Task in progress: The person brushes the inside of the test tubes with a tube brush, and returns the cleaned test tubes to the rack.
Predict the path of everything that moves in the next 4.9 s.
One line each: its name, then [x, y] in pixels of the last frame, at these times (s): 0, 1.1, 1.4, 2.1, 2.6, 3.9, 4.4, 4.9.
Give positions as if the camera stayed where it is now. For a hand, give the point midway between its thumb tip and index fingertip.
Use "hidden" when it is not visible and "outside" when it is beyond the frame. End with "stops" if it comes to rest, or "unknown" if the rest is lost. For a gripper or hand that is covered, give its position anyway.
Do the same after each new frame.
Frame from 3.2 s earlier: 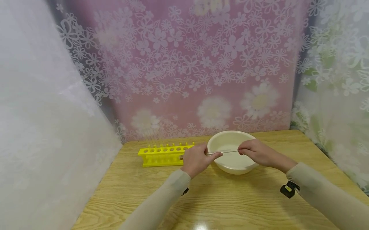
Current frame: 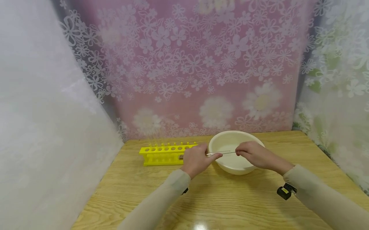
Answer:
wire-handled tube brush: [211, 155] [232, 150] [245, 147] [260, 143] [263, 143] [263, 148] stops
clear glass test tube: [205, 155] [203, 153] [199, 153] [196, 153] [199, 151] [204, 149] [204, 149] [201, 147]
left hand: [218, 155] [212, 155] [210, 154] [208, 153] [210, 154] [214, 150] [215, 149] [213, 145]
right hand: [239, 153] [261, 147] [275, 142] [294, 138] [296, 140] [296, 143] stops

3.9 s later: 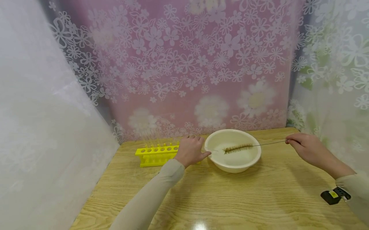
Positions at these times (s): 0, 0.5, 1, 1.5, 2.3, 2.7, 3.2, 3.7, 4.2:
wire-handled tube brush: [257, 145] [258, 145] [257, 145] [255, 145] [256, 146] [256, 147] [255, 147] [251, 146] [246, 149]
clear glass test tube: [199, 148] [199, 148] [196, 146] [193, 132] [181, 124] [182, 128] [185, 137] [186, 140] [186, 141]
left hand: [210, 148] [210, 148] [209, 144] [202, 133] [192, 124] [192, 130] [193, 140] stops
right hand: [289, 140] [289, 139] [288, 139] [286, 139] [286, 140] [286, 140] [284, 140] [279, 139] [272, 141]

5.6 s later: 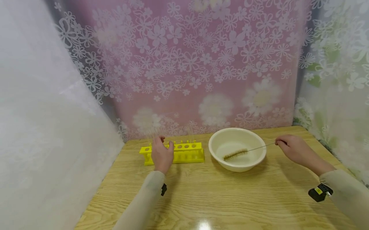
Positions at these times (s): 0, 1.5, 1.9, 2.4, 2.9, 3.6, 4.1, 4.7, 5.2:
wire-handled tube brush: [251, 149] [253, 141] [254, 141] [254, 140] [254, 140] [255, 140] [257, 140] [260, 138] [261, 138]
clear glass test tube: [164, 139] [164, 140] [163, 136] [162, 130] [166, 127] [190, 134] [201, 143] [201, 149] [202, 150]
left hand: [172, 140] [169, 139] [169, 136] [169, 130] [174, 128] [196, 131] [211, 139] [213, 148] [214, 149]
right hand: [277, 142] [282, 132] [282, 132] [283, 131] [283, 130] [285, 131] [287, 131] [291, 130] [293, 131]

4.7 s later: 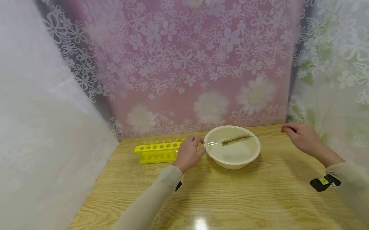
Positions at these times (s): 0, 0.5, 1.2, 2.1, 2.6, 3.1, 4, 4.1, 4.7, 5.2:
wire-handled tube brush: [254, 135] [256, 135] [254, 138] [252, 139] [252, 140] [246, 142] [229, 144] [222, 145] [210, 146] [212, 147]
clear glass test tube: [196, 147] [198, 148] [199, 148] [197, 149] [197, 149] [200, 149] [201, 147] [203, 148] [207, 147] [207, 147]
left hand: [208, 145] [209, 147] [211, 147] [211, 148] [212, 149] [214, 150] [215, 148] [218, 147] [221, 147] [222, 147]
right hand: [285, 128] [287, 128] [283, 132] [281, 132] [281, 134] [275, 136] [256, 139] [251, 139] [238, 142] [241, 144]

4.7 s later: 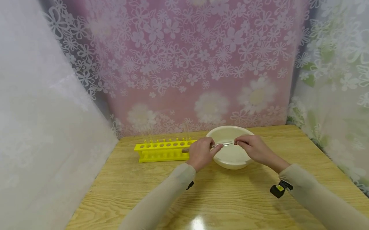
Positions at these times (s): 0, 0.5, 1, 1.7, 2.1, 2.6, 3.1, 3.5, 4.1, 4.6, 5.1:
right hand: [239, 142] [242, 144] [246, 147] [244, 146] [248, 149] [248, 150] [248, 147] [244, 148] [246, 152] [247, 149] [245, 147]

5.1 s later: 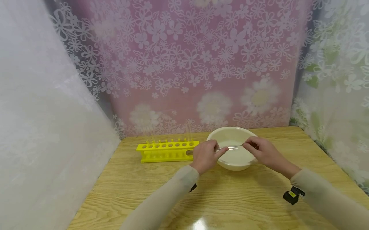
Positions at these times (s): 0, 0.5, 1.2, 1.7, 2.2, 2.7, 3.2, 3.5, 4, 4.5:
right hand: [247, 148] [249, 148] [249, 150] [249, 148] [248, 148] [246, 151] [248, 150] [250, 152] [248, 155] [248, 159]

